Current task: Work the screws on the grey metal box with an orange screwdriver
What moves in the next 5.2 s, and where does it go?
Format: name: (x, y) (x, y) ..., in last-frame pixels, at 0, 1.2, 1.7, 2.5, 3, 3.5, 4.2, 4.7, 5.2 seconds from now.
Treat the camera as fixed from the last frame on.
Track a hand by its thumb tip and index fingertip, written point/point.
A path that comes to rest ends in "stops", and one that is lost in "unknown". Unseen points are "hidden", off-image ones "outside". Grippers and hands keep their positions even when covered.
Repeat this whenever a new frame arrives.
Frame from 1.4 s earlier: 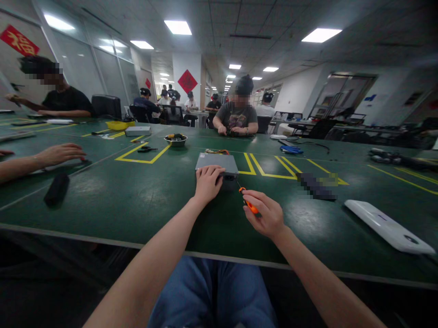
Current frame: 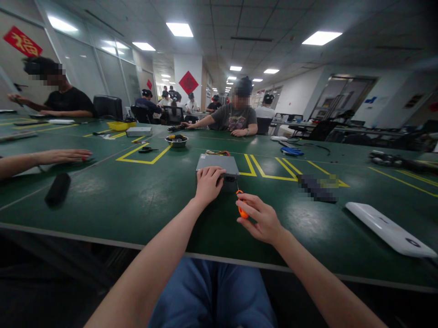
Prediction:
right hand: (234, 218)/(231, 205) (233, 216)/(234, 205) (234, 217)/(233, 205) (224, 219)/(230, 210) (227, 220)/(226, 209) (228, 220)/(225, 208) (235, 215)/(236, 205) (234, 214)/(235, 203) (236, 208)/(237, 198)

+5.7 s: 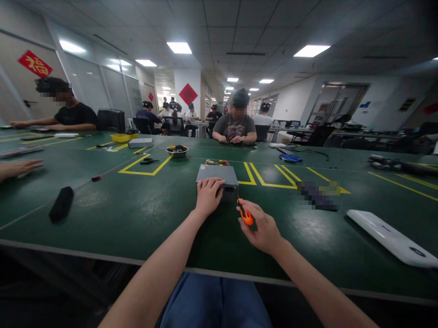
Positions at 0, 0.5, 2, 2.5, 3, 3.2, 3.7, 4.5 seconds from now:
orange and black screwdriver: (242, 209) (247, 214) (229, 214) stops
right hand: (236, 220)/(236, 207) (238, 218)/(238, 211) (224, 232)/(216, 216) (225, 233)/(217, 223) (227, 232)/(217, 223) (222, 237)/(221, 226) (224, 234)/(221, 224) (225, 233)/(217, 221)

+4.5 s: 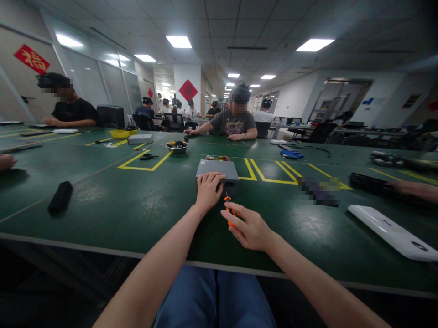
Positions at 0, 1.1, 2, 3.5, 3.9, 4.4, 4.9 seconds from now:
right hand: (225, 227)/(217, 214) (221, 230)/(219, 216) (220, 231)/(215, 217) stops

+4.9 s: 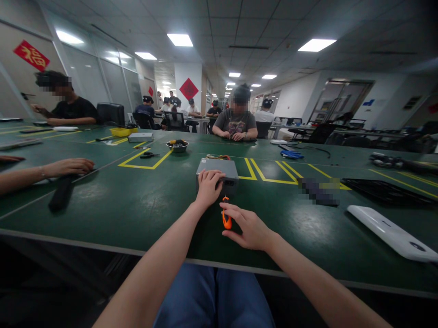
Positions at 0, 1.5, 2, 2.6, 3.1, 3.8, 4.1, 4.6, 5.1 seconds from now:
orange and black screwdriver: (226, 210) (246, 207) (243, 206) (240, 207) stops
right hand: (219, 232)/(216, 213) (237, 221)/(237, 209) (236, 220)/(234, 208) (230, 226)/(231, 209) (230, 226)/(230, 208) (228, 229)/(224, 213) (230, 228)/(230, 210) stops

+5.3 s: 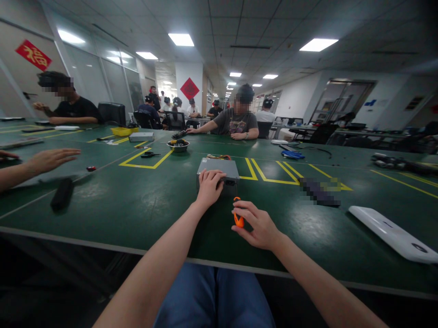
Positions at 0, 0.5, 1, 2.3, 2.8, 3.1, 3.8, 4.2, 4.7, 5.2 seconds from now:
orange and black screwdriver: (237, 209) (241, 209) (238, 209) (226, 211) stops
right hand: (230, 227)/(228, 213) (229, 227)/(230, 212) (228, 230)/(230, 211) (217, 234)/(213, 218) (219, 228)/(220, 213) (221, 229)/(215, 213) (221, 228)/(220, 213) (219, 230)/(217, 218) stops

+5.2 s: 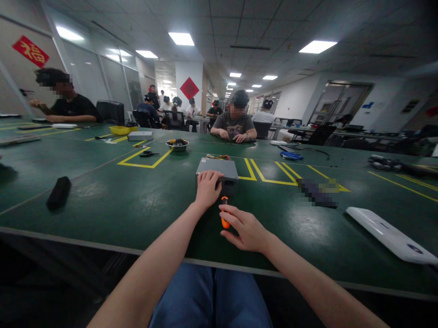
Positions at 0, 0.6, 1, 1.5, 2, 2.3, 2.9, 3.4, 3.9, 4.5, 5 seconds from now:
right hand: (218, 231)/(213, 216) (217, 231)/(212, 219) (217, 231)/(211, 217) (217, 228)/(214, 217) (218, 228)/(217, 218) (217, 230)/(212, 215) (217, 228)/(218, 217) (218, 227)/(221, 215) (221, 222)/(225, 210) (225, 215)/(220, 207) (223, 216)/(219, 211)

